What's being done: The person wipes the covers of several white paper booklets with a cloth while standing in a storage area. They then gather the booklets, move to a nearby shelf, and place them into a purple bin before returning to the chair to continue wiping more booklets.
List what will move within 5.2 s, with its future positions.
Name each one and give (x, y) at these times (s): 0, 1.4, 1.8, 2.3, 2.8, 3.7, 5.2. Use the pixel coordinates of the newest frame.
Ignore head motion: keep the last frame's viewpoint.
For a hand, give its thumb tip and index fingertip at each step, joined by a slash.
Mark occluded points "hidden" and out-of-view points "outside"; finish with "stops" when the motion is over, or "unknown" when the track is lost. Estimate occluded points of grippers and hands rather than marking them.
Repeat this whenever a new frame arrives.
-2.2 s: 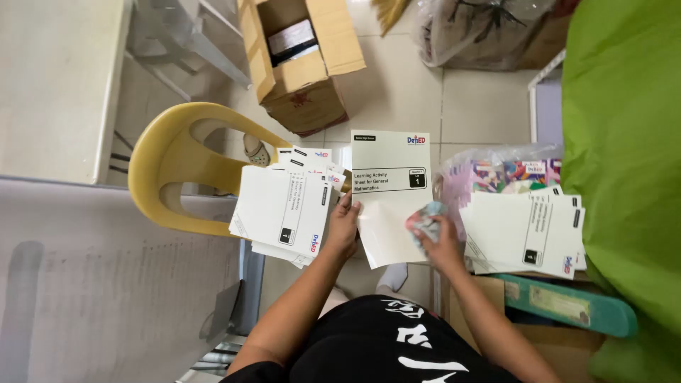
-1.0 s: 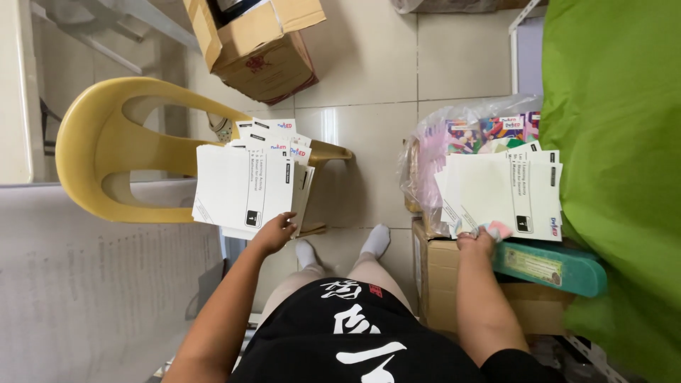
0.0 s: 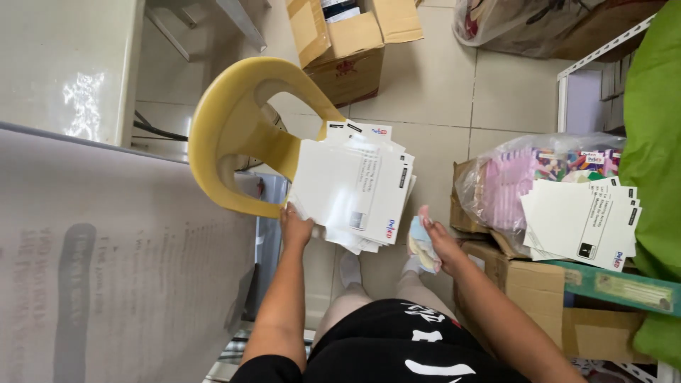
pastel multicolored cloth: (422, 243) (388, 225) (388, 217) (418, 236) (424, 236) (492, 213) (459, 215)
white mathematics booklet: (347, 189) (345, 195) (342, 198) (362, 211) (358, 194) (463, 211) (432, 207)
left hand: (313, 219)/(288, 202) (308, 228)/(296, 221) (311, 228)/(299, 223) (309, 234)/(302, 224) (316, 216)/(303, 200) (403, 219)/(398, 185) (364, 212)/(362, 189)
right hand: (425, 219)/(419, 228) (383, 225)/(393, 222) (382, 222)/(396, 215) (419, 242)/(418, 223) (430, 247)/(423, 227) (471, 227)/(484, 200) (443, 231)/(448, 195)

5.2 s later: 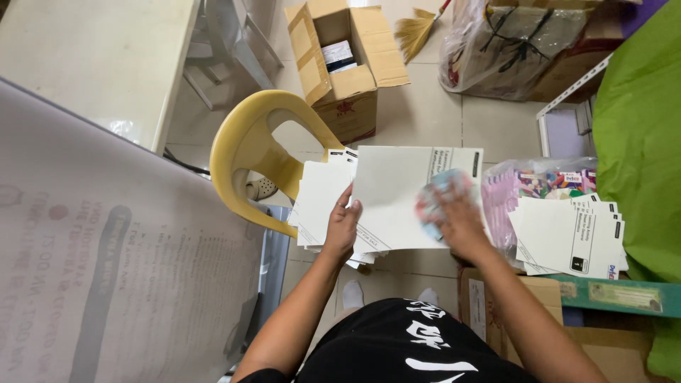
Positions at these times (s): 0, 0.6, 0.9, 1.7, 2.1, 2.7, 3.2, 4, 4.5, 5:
pastel multicolored cloth: (442, 200) (451, 201) (397, 213) (449, 204) (411, 221) (405, 222) (401, 199) (424, 206) (406, 217) (393, 224)
white mathematics booklet: (419, 198) (429, 208) (432, 207) (423, 207) (419, 205) (426, 212) (431, 206) (410, 202) stops
left hand: (359, 201)/(357, 183) (373, 209)/(366, 181) (377, 207)/(370, 180) (371, 207)/(369, 184) (365, 204)/(363, 182) (373, 209)/(372, 188) (377, 202)/(376, 183) (356, 202)/(355, 182) (359, 203)/(357, 182) (366, 200)/(363, 181)
right hand: (428, 215)/(431, 184) (438, 211)/(448, 182) (387, 241)/(381, 211) (433, 210)/(450, 183) (403, 244)/(397, 215) (400, 245)/(397, 216) (392, 223)/(391, 194) (418, 224)/(411, 199) (402, 237)/(391, 213) (387, 265)/(380, 221)

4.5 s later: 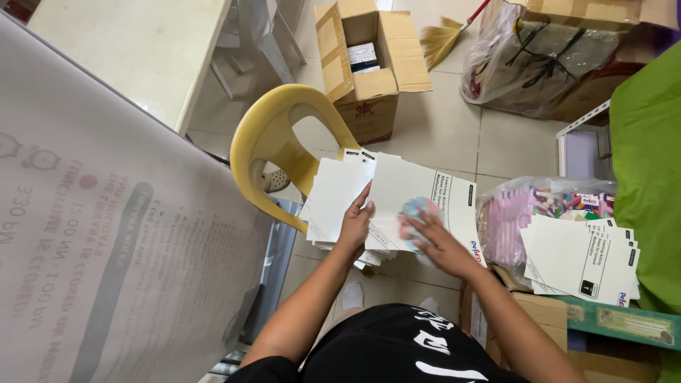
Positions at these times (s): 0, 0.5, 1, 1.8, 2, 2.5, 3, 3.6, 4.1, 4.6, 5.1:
pastel multicolored cloth: (418, 222) (405, 228) (491, 220) (510, 209) (460, 217) (452, 182) (473, 189) (457, 212) (417, 229) (435, 230) (515, 236)
white mathematics booklet: (425, 209) (429, 210) (445, 207) (430, 204) (427, 197) (447, 219) (446, 233) (431, 206) (427, 203) (413, 215) (433, 236)
left hand: (373, 204)/(373, 183) (379, 202)/(378, 183) (393, 213)/(370, 186) (387, 220)/(387, 186) (384, 216)/(384, 183) (396, 226)/(403, 194) (399, 227)/(409, 196) (387, 218)/(391, 186) (390, 221)/(392, 192) (397, 207)/(386, 184) (367, 207)/(363, 185)
right hand: (413, 242)/(404, 217) (396, 268)/(392, 223) (471, 223)/(478, 212) (501, 209)/(521, 197) (443, 227)/(467, 200) (426, 199)/(445, 164) (449, 210)/(463, 176) (441, 227)/(452, 196) (399, 265)/(400, 225) (457, 249)/(437, 226) (496, 239)/(505, 215)

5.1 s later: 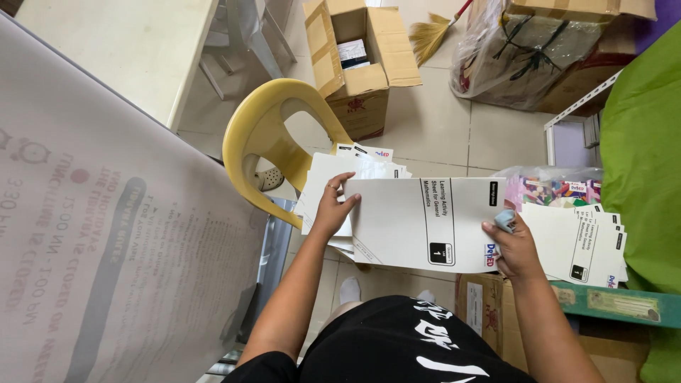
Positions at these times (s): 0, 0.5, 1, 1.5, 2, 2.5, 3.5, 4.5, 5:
pastel multicolored cloth: (504, 220) (504, 220) (525, 206) (457, 191) (418, 213) (409, 220) (399, 209) (431, 213) (495, 212)
white mathematics booklet: (425, 223) (431, 209) (413, 201) (453, 226) (425, 205) (433, 204) (433, 207) (415, 188) (423, 191)
left hand: (359, 198)/(355, 176) (365, 213)/(352, 174) (361, 212)/(348, 176) (394, 226)/(390, 186) (376, 215)/(368, 182) (379, 213)/(376, 181) (384, 213)/(382, 182) (355, 182)/(349, 162) (384, 210)/(380, 186)
right hand: (486, 225)/(494, 201) (484, 225)/(487, 205) (537, 198)/(551, 188) (432, 208)/(446, 183) (409, 230)/(412, 206) (404, 229)/(410, 206) (390, 222)/(400, 185) (444, 222)/(433, 205) (485, 209)/(491, 198)

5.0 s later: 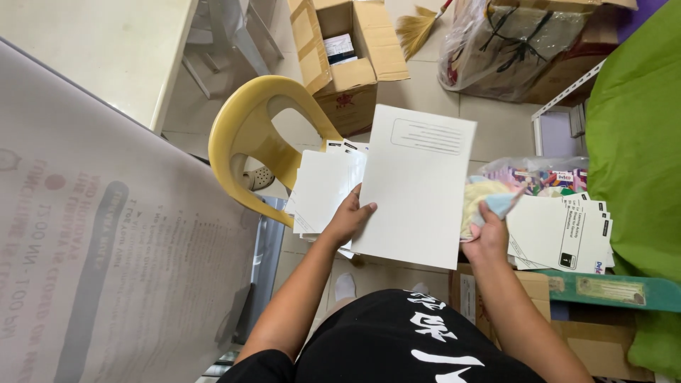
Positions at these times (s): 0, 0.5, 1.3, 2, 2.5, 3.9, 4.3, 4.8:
pastel multicolored cloth: (486, 204) (401, 188) (470, 206) (460, 177) (366, 204) (505, 199) (535, 236) (563, 265)
white mathematics booklet: (415, 186) (406, 206) (408, 194) (390, 193) (397, 196) (450, 168) (549, 190) (576, 233)
left hand: (376, 207)/(371, 182) (370, 211)/(370, 178) (370, 196)/(347, 170) (338, 214)/(328, 185) (344, 207)/(344, 187) (405, 182)/(396, 172) (495, 205)/(486, 195) (453, 206)/(446, 201)
right hand: (477, 202)/(482, 191) (397, 223)/(394, 177) (458, 215)/(459, 203) (450, 192)/(461, 174) (343, 239)/(345, 201) (508, 193)/(501, 188) (528, 231)/(538, 228) (557, 259)/(569, 264)

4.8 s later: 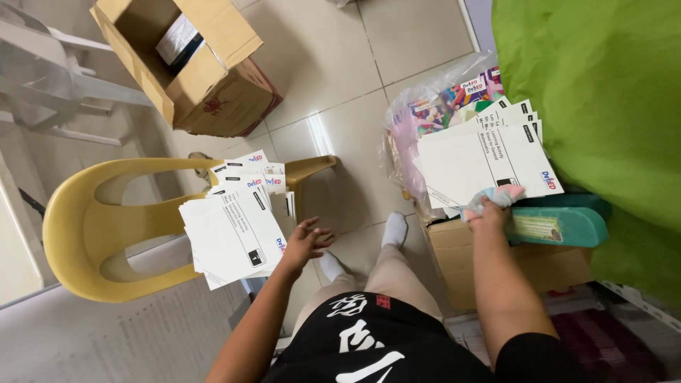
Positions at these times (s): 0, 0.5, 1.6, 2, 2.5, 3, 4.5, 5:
pastel multicolored cloth: (493, 200) (496, 208) (280, 253) (289, 253) (314, 235) (217, 274) (249, 229) (264, 230)
white mathematics booklet: (490, 168) (485, 163) (459, 182) stops
white mathematics booklet: (236, 230) (236, 230) (262, 218) (271, 237) (268, 240) (289, 220) (275, 246) (260, 244)
left hand: (317, 230)/(317, 219) (317, 240)/(316, 227) (229, 283)/(220, 277) (218, 290)/(211, 285) (202, 305)/(180, 272) (212, 310)/(184, 272) (199, 335)/(179, 294) (181, 340)/(163, 297)
right hand: (483, 198)/(501, 194) (490, 206)/(507, 211) (273, 258)/(281, 243) (291, 259)/(292, 245) (313, 242)/(320, 231) (217, 296)/(209, 255) (239, 246)/(246, 207) (259, 250)/(259, 215)

